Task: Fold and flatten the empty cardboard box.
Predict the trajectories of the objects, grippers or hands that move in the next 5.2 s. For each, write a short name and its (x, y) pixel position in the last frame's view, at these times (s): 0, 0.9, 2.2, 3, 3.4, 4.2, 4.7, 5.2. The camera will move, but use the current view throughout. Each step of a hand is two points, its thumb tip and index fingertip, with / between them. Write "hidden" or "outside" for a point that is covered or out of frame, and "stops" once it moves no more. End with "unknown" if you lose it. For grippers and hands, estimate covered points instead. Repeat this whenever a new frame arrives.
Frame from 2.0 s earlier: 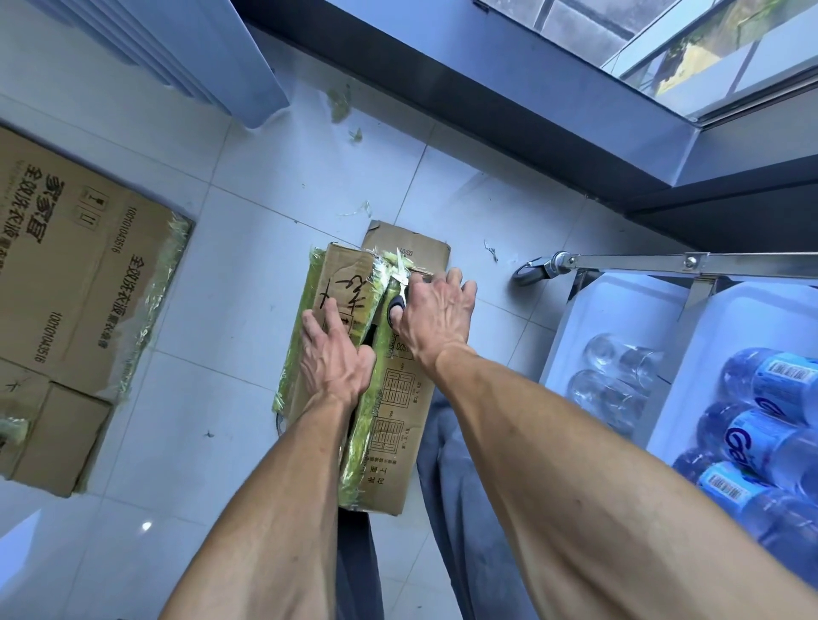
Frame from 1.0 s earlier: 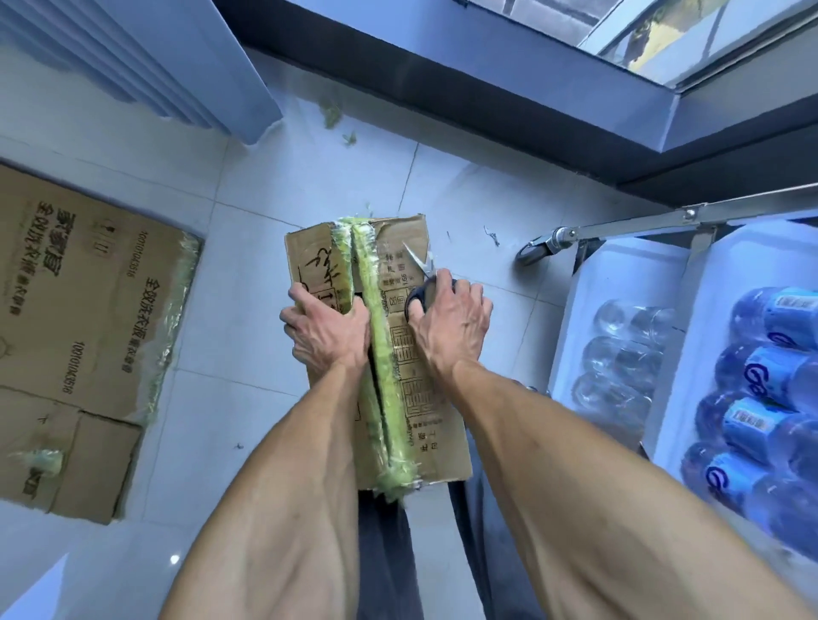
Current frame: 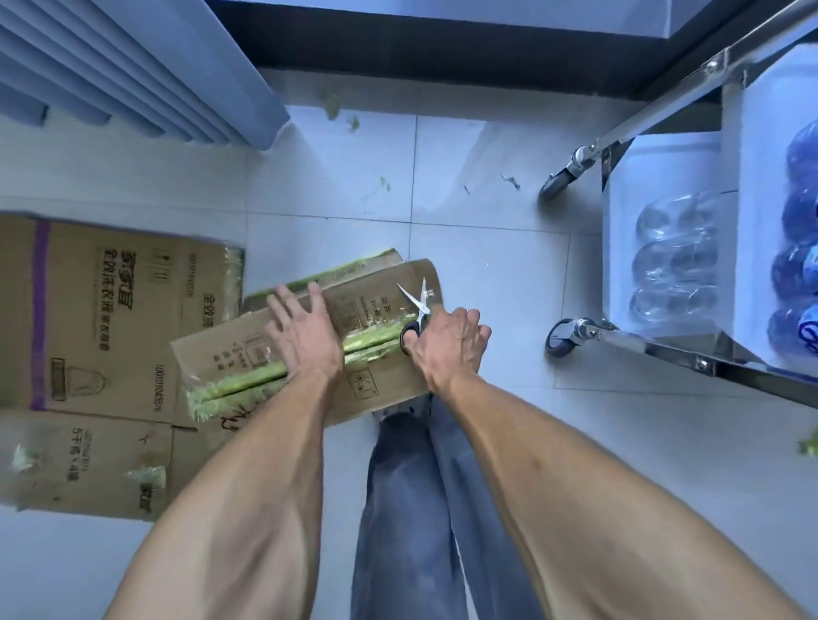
CLEAR cardboard box with green tape: (311, 352) (337, 340) (331, 348) (329, 345) (329, 352) (358, 346) (360, 359) (358, 357)
black-handled scissors: (419, 316) (438, 354) (423, 357) (417, 347) (417, 359) (407, 350) (402, 328) (403, 325)
left hand: (308, 343)/(304, 278) (381, 343)/(405, 290) (370, 345)/(389, 291) (368, 350)/(376, 283) (370, 358)/(379, 292) (389, 319)/(371, 251) (379, 323)/(356, 270) (375, 326)/(354, 273)
right hand: (421, 327)/(435, 319) (433, 361)/(446, 367) (422, 373)/(436, 373) (422, 361)/(424, 365) (422, 376)/(435, 371) (404, 341)/(394, 349) (391, 319)/(389, 334) (387, 317)/(391, 321)

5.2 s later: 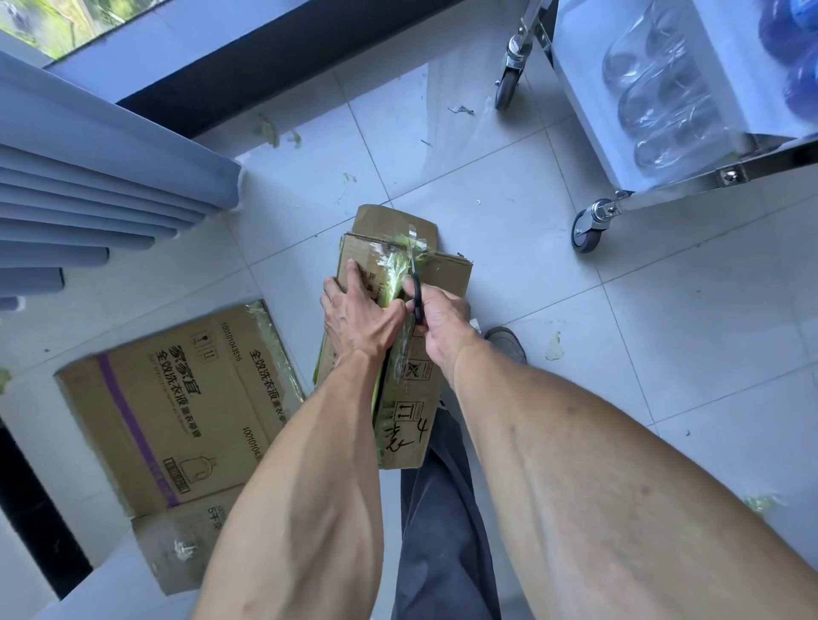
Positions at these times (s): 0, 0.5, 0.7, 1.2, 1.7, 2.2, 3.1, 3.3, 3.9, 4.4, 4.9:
CLEAR cardboard box with green tape: (392, 335) (386, 342) (382, 345) (367, 335) (345, 315) (346, 320) (345, 324) (346, 324) (355, 332) (371, 325) (378, 323)
black-handled scissors: (415, 286) (410, 293) (410, 280) (435, 266) (431, 260) (416, 208) (377, 222) (381, 224) (411, 189) (437, 278) (440, 346)
left hand: (393, 300)/(353, 264) (381, 307)/(344, 271) (376, 310)/(343, 278) (329, 302)/(313, 276) (381, 286)/(368, 279) (372, 266)/(351, 273) (381, 272)/(363, 276) (381, 273)/(362, 276) (399, 305)/(393, 294) (376, 390)/(340, 380) (369, 397)/(312, 424)
right hand: (398, 286)/(404, 288) (402, 286)/(405, 302) (397, 272)/(404, 284) (422, 256)/(429, 274) (429, 272)/(448, 263) (453, 213)/(428, 193) (405, 210)/(387, 213) (404, 206)/(392, 215) (426, 196)/(427, 179) (440, 290)/(457, 277) (436, 356)/(449, 348)

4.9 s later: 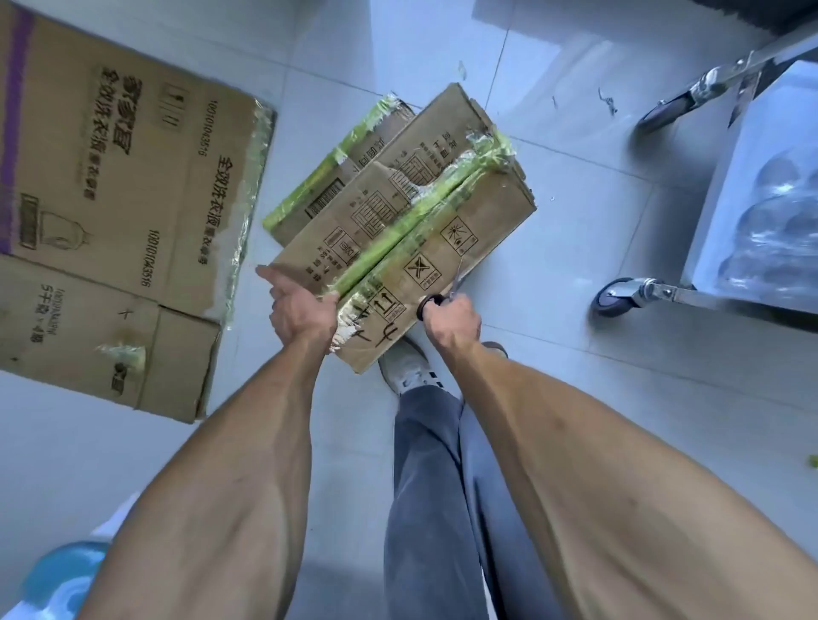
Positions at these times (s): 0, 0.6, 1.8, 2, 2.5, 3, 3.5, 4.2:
CLEAR cardboard box with green tape: (399, 224) (457, 187) (472, 185) (481, 191) (419, 242) (417, 242) (421, 240) (425, 233)
black-handled scissors: (444, 294) (521, 296) (517, 336) (537, 353) (545, 323) (559, 327) (556, 291) (566, 319)
left hand: (333, 290)/(250, 271) (441, 280)/(400, 309) (485, 263)/(568, 238) (507, 288)/(562, 250) (492, 229)/(470, 201) (483, 251)/(469, 202) (488, 242)/(470, 196) (497, 206)/(492, 209)
right hand: (435, 298)/(448, 303) (511, 314)/(536, 306) (509, 340)/(514, 339) (524, 361)/(531, 367) (540, 336)/(544, 337) (556, 353)/(570, 342) (561, 318)/(562, 302) (565, 340)/(576, 329)

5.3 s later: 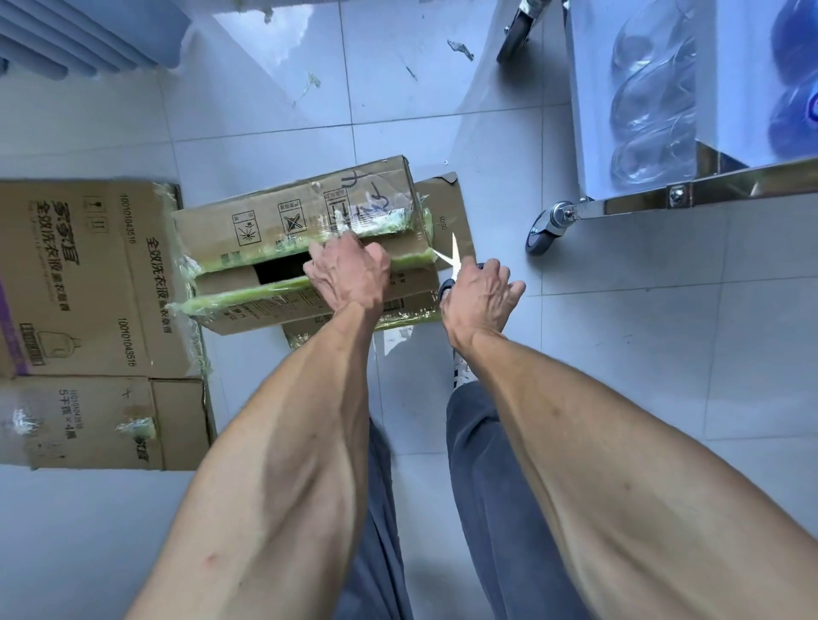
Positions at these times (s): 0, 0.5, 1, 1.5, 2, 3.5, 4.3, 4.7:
CLEAR cardboard box with green tape: (320, 252) (319, 270) (311, 270) stops
black-handled scissors: (452, 266) (436, 270) (326, 357) (273, 484) outside outside hidden hidden
left hand: (357, 258)/(360, 259) (388, 341)/(397, 340) (302, 336)/(306, 346) (263, 485)/(267, 487) outside/(318, 618) outside (170, 546)/(170, 526) (246, 344)/(254, 320)
right hand: (470, 280)/(469, 271) (443, 287)/(445, 292) (353, 355)/(351, 369) (283, 472)/(273, 459) outside outside (193, 473)/(200, 444) (293, 325)/(307, 314)

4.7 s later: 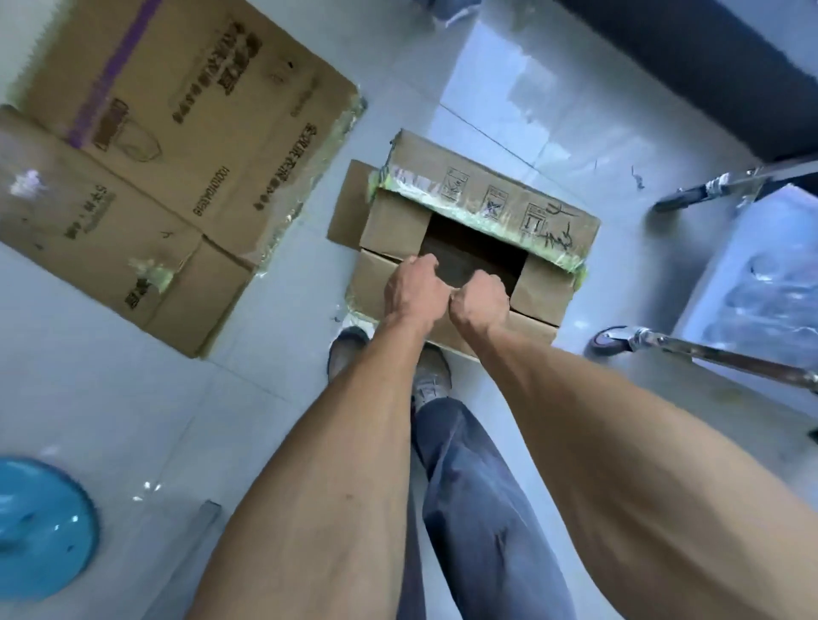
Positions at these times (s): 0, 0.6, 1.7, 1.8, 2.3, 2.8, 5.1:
CLEAR cardboard box with green tape: (469, 249) (468, 250) (482, 222) (481, 223) (483, 217) (483, 228) hidden
left hand: (426, 278)/(433, 262) (449, 258)/(448, 256) (411, 222)/(394, 197) (411, 226)/(394, 196) (403, 234)/(403, 206) (340, 287)/(333, 291) unknown
right hand: (465, 288)/(473, 287) (479, 273)/(476, 274) (543, 273)/(593, 251) (543, 274)/(591, 253) (426, 310)/(450, 263) (439, 277)/(428, 279) unknown

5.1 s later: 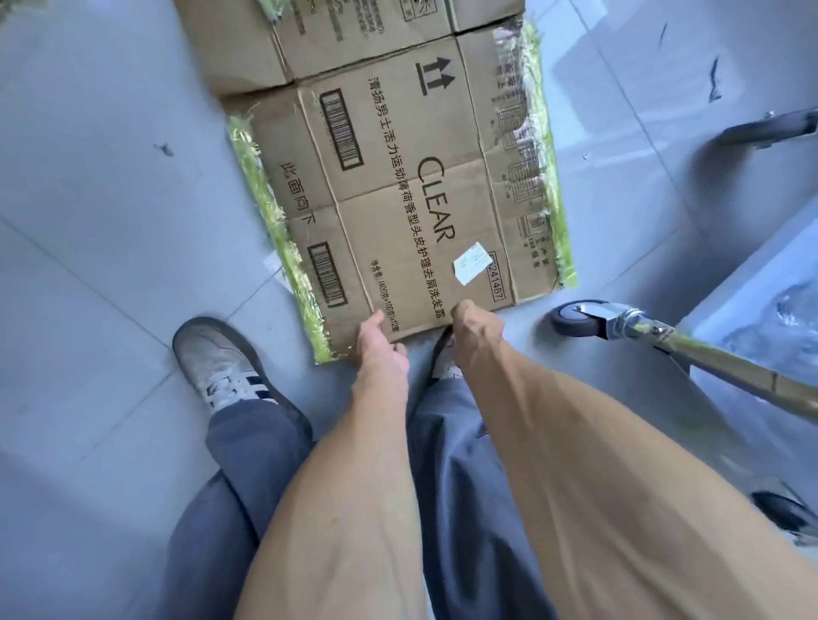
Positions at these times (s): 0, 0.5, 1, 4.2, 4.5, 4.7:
CLEAR cardboard box with green tape: hidden (353, 101) outside outside outside outside

